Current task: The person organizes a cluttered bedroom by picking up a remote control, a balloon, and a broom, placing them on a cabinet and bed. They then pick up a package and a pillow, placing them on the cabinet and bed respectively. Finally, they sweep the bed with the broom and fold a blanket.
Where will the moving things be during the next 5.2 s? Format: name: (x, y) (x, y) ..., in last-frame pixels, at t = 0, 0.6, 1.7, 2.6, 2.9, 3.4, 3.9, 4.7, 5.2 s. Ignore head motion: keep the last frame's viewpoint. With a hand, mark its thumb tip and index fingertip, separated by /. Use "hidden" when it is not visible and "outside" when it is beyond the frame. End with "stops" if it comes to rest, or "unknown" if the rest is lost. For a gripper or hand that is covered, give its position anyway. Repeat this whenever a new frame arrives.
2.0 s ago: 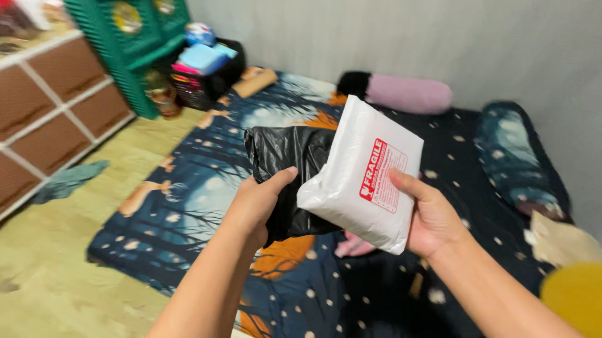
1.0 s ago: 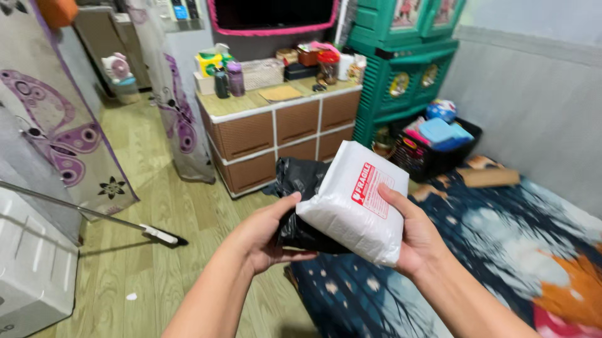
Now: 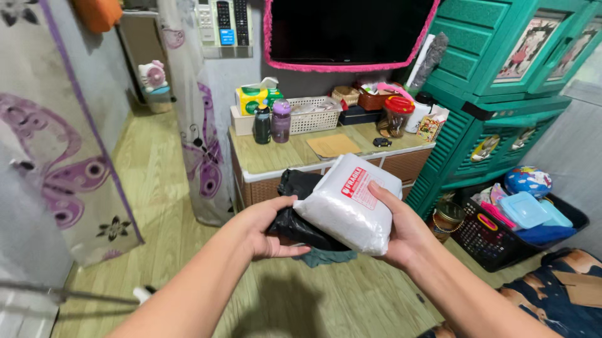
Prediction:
white package with red FRAGILE label: (350, 203) (330, 120) (305, 124) (295, 140) (284, 121) (277, 122) (276, 121) (267, 124) hidden
black plastic package: (299, 214) (294, 141) (281, 164) (282, 152) (282, 152) (282, 152) (282, 152) (282, 152) hidden
left hand: (296, 196)/(306, 210) (287, 141)/(290, 146) (266, 158)/(265, 159) (278, 150)/(275, 145) (288, 147)/(286, 129) (275, 143)/(276, 124) (279, 143)/(279, 126) (317, 143)/(322, 132) (390, 183)/(407, 168)
right hand: (372, 185)/(353, 185) (352, 117)/(343, 124) (320, 132)/(316, 138) (311, 146)/(310, 158) (303, 144)/(303, 151) (299, 141)/(300, 145) (305, 145)/(312, 152) (341, 159)/(360, 157) (415, 212)/(451, 212)

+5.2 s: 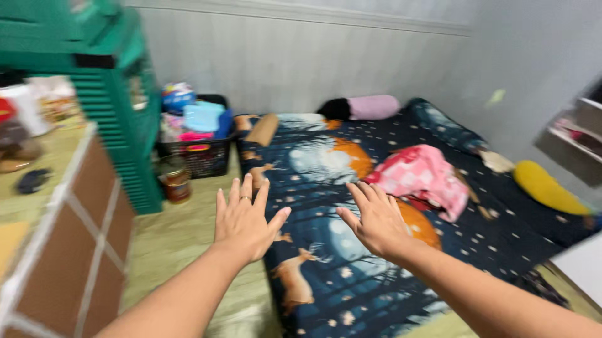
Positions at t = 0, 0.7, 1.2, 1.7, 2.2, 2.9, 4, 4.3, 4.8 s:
left hand: (286, 212)/(264, 181) outside/(600, 218) outside outside outside outside (581, 161)/(562, 155) (567, 184)/(549, 180) (506, 226)/(494, 221)
right hand: (339, 211)/(351, 183) outside outside outside outside outside (600, 170)/(597, 162) (592, 194)/(589, 187) (545, 229)/(543, 222)

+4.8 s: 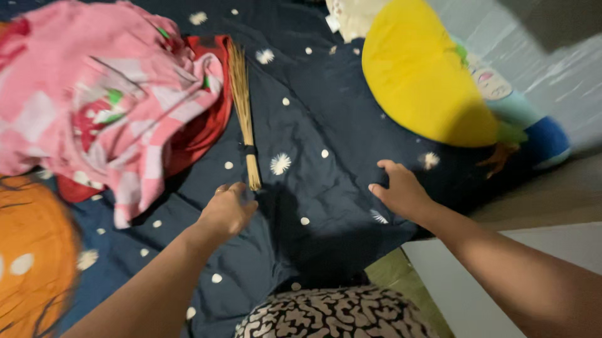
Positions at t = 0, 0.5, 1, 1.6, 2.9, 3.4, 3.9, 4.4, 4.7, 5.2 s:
navy pillow with deer print: (395, 150) (395, 150) (385, 156) (313, 191) (38, 167) (118, 197) stops
yellow mango plush pillow: (423, 80) (423, 80) (423, 80) (332, 120) (195, 9) outside outside outside (97, 116) (97, 116)
short straw hand broom: (244, 113) (244, 113) (244, 113) (244, 113) (244, 113) (244, 113) (244, 113) (244, 113) (229, 124) (275, 128)
left hand: (253, 205)/(240, 185) (255, 197)/(255, 180) (281, 171)/(276, 175) (271, 183)/(277, 189) outside outside outside (43, 147)/(8, 148) (222, 181)/(202, 171) (277, 193)/(274, 188)
right hand: (372, 188)/(381, 163) (371, 211)/(367, 189) (373, 138)/(366, 130) (336, 192)/(343, 132) (201, 72)/(221, 51) (22, 233)/outside (193, 177)/(170, 141) (255, 166)/(251, 135) (291, 184)/(297, 157) (295, 183)/(296, 182)

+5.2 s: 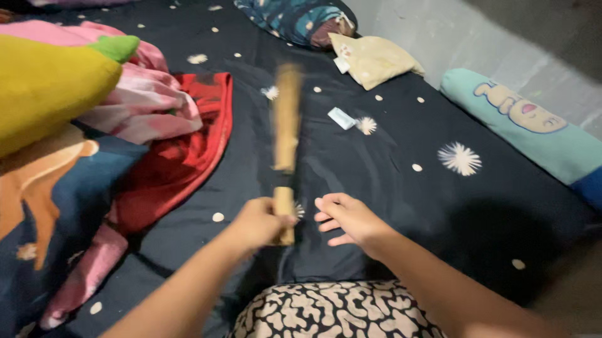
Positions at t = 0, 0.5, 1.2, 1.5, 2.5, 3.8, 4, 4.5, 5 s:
short straw hand broom: (285, 155) (483, 226) (356, 193) (435, 171) (402, 165) (427, 202) (300, 209) (408, 174) (426, 149)
left hand: (294, 221)/(289, 218) (257, 248)/(233, 219) (258, 257)/(236, 223) (258, 266)/(237, 227) (262, 261)/(239, 229) (258, 256)/(239, 221) (257, 250)/(240, 222) (255, 247)/(234, 227) (260, 251)/(236, 233)
right hand: (321, 204)/(320, 206) (419, 241)/(412, 241) (383, 246)/(392, 238) (424, 215)/(429, 223) (417, 224)/(421, 193) (437, 264)/(441, 235) (373, 269)/(361, 233) (399, 223)/(407, 201) (428, 202)/(438, 177)

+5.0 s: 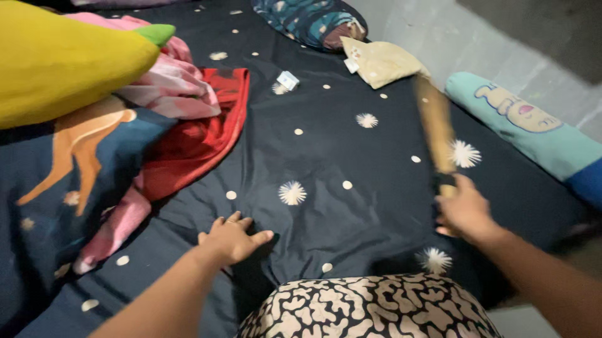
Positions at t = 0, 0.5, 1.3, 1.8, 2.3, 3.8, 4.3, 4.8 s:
short straw hand broom: (439, 146) (333, 146) (443, 117) (341, 23) outside stops
small cream pillow: (384, 62) (384, 62) (384, 62) (384, 62) (387, 60) (341, 109) (323, 94) (89, 33)
light teal bolster with blue band: (531, 130) (531, 130) (531, 130) (531, 130) (531, 130) (488, 117) (446, 117) (307, 22)
left hand: (270, 235)/(248, 219) (282, 206)/(260, 193) (289, 164)/(268, 158) (309, 117)/(295, 124) (310, 78)/(296, 86) (347, 78)/(340, 82) (318, 56)/(322, 61) outside
right hand: (439, 199)/(452, 175) (381, 213)/(378, 181) (422, 170)/(436, 147) (371, 109)/(373, 81) (374, 68)/(374, 69) (474, 120)/(490, 101) (438, 114)/(443, 104) outside

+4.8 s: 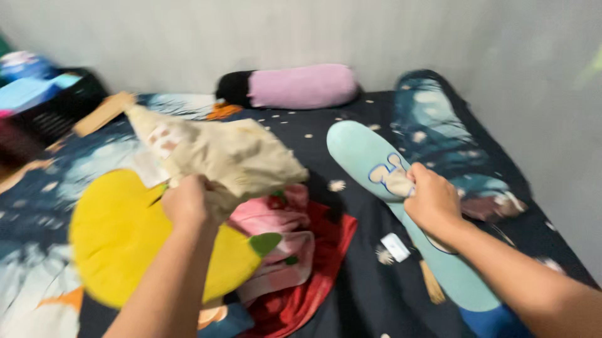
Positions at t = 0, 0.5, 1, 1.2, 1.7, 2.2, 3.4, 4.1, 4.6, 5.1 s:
small cream pillow: (221, 155) (145, 210) (168, 206) (187, 182) stops
light teal bolster with blue band: (423, 221) (239, 174) (328, 146) stops
small white and blue packet: (395, 247) (395, 247) (395, 247) (395, 247) (395, 247) (400, 225) (402, 327) outside hidden hidden
left hand: (203, 183)/(200, 186) (153, 240)/(113, 218) (183, 246)/(149, 230) (207, 229)/(199, 202) (286, 255)/(268, 224) (290, 262)/(271, 235) (339, 308)/(320, 266) outside unknown
right hand: (417, 194)/(413, 179) (232, 168)/(231, 138) (300, 248)/(300, 221) (335, 256)/(336, 232) (407, 257)/(406, 245) (406, 259)/(401, 234) (409, 332)/(407, 312) outside unknown

